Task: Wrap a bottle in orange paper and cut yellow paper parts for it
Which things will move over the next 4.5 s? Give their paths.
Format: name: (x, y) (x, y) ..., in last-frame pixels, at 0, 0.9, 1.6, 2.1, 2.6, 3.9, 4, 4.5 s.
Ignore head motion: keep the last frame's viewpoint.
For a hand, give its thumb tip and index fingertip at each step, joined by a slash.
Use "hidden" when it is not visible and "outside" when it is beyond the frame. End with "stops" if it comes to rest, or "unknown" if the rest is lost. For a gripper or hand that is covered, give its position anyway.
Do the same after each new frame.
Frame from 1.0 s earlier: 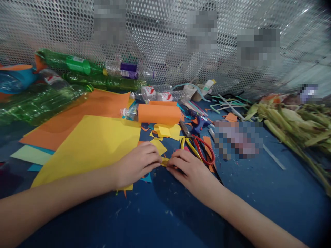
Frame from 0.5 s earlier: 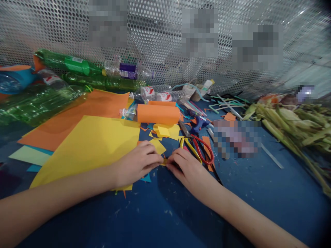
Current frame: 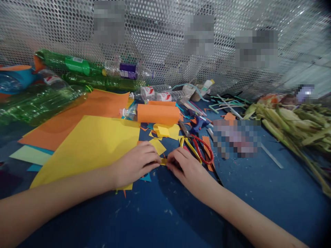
small yellow paper piece: (164, 162) (164, 161) (164, 161) (163, 160) (163, 160) (165, 169) (165, 169) (165, 156)
left hand: (161, 165)/(160, 166) (162, 163)/(161, 165) (162, 164)/(162, 165) (159, 161)/(163, 162) (161, 162)/(162, 164) (154, 181)/(162, 176) (154, 182)/(161, 176) (165, 158)/(165, 158)
right hand: (170, 162)/(169, 165) (170, 162)/(167, 165) (171, 161)/(169, 164) (171, 162)/(167, 164) (170, 163)/(167, 164) (168, 172)/(166, 178) (167, 174)/(165, 178) (170, 164)/(169, 167)

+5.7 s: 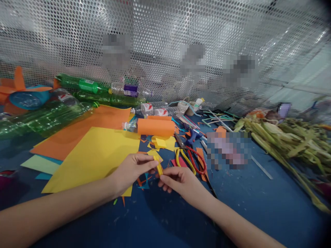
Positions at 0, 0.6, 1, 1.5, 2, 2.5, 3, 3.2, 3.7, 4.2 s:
small yellow paper piece: (158, 167) (155, 164) (153, 164) (154, 165) (154, 166) (153, 154) (149, 150) (149, 151) (149, 155) (150, 155)
blue hot glue gun: (194, 137) (194, 137) (194, 137) (195, 135) (199, 130) (214, 135) (183, 156) (182, 159) (179, 161) (178, 165)
red and yellow scissors: (187, 156) (184, 157) (184, 158) (180, 151) stops
left hand: (159, 163)/(160, 167) (156, 160)/(156, 163) (155, 159)/(154, 161) (156, 161)/(154, 164) (155, 162)/(154, 164) (155, 154)/(155, 157) (151, 149)/(151, 153) (150, 151)/(150, 155) (152, 154)/(152, 158) (150, 154)/(151, 158)
right hand: (159, 178)/(158, 183) (183, 157)/(191, 158) (188, 153)/(192, 158) (191, 139)/(196, 138) (192, 133)/(196, 137) (199, 135)/(197, 135) (171, 160)/(168, 165) (170, 164)/(169, 172) (169, 166)/(170, 174) (168, 170)/(167, 170)

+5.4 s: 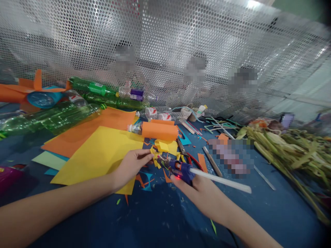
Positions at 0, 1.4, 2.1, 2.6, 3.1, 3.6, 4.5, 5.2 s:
small yellow paper piece: (154, 156) (153, 155) (154, 154) (164, 168) (166, 166) (169, 169) (167, 169) (168, 165)
blue hot glue gun: (182, 171) (190, 170) (192, 159) (196, 155) stops
left hand: (154, 155)/(155, 161) (154, 153)/(155, 156) (156, 155)/(157, 158) (163, 167)/(164, 169) (163, 169)/(164, 165) (163, 172)/(160, 170) (161, 170)/(163, 171) (160, 165)/(162, 166)
right hand: (173, 177)/(170, 175) (183, 173)/(181, 176) (190, 161)/(196, 156) (166, 177)/(167, 174) (172, 173)/(170, 173) (177, 172)/(175, 172) (175, 172)/(172, 173) (177, 170)/(171, 168)

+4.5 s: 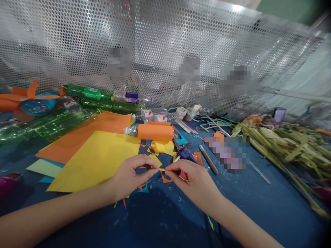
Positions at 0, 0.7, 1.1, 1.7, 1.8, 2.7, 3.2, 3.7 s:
small yellow paper piece: (162, 169) (162, 165) (161, 166) (162, 163) (156, 155) (143, 145) stops
blue hot glue gun: (186, 152) (186, 152) (186, 152) (186, 152) (186, 152) (189, 156) (202, 144) (198, 128)
left hand: (156, 170)/(158, 171) (155, 166)/(157, 167) (155, 166)/(159, 166) (153, 160)/(156, 161) (149, 155)/(151, 155) (152, 170)/(160, 165) stops
right hand: (169, 171)/(166, 172) (171, 169)/(166, 168) (167, 170)/(164, 168) (173, 161)/(170, 160) (177, 157)/(174, 156) (189, 168)/(192, 161) (209, 158)/(206, 155) (206, 136)/(204, 135)

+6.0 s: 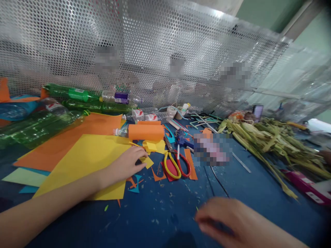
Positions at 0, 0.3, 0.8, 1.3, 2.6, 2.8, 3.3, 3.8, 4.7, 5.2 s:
left hand: (146, 163)/(148, 160) (143, 157)/(145, 155) (145, 164)/(146, 164) (147, 169)/(150, 168) (146, 168)/(145, 169) (147, 167)/(145, 169) (146, 166)/(144, 168) (146, 166)/(143, 168) (147, 168)/(148, 168) (146, 166)/(147, 167)
right hand: (208, 235)/(201, 232) (159, 160)/(157, 160) (156, 166)/(153, 168) (152, 170)/(151, 172) (152, 167)/(152, 169) (152, 166)/(153, 169) (155, 167)/(152, 168) (152, 166)/(155, 168) stops

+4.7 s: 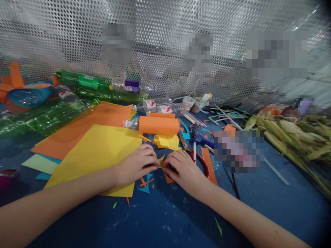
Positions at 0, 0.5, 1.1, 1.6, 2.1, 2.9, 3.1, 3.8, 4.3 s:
right hand: (165, 167)/(165, 168) (164, 166)/(166, 166) (165, 165)/(166, 167) (166, 165)/(166, 166) (165, 164)/(165, 165) (167, 167)/(167, 170) (167, 167)/(165, 169) (167, 167)/(166, 171) (168, 163)/(163, 159)

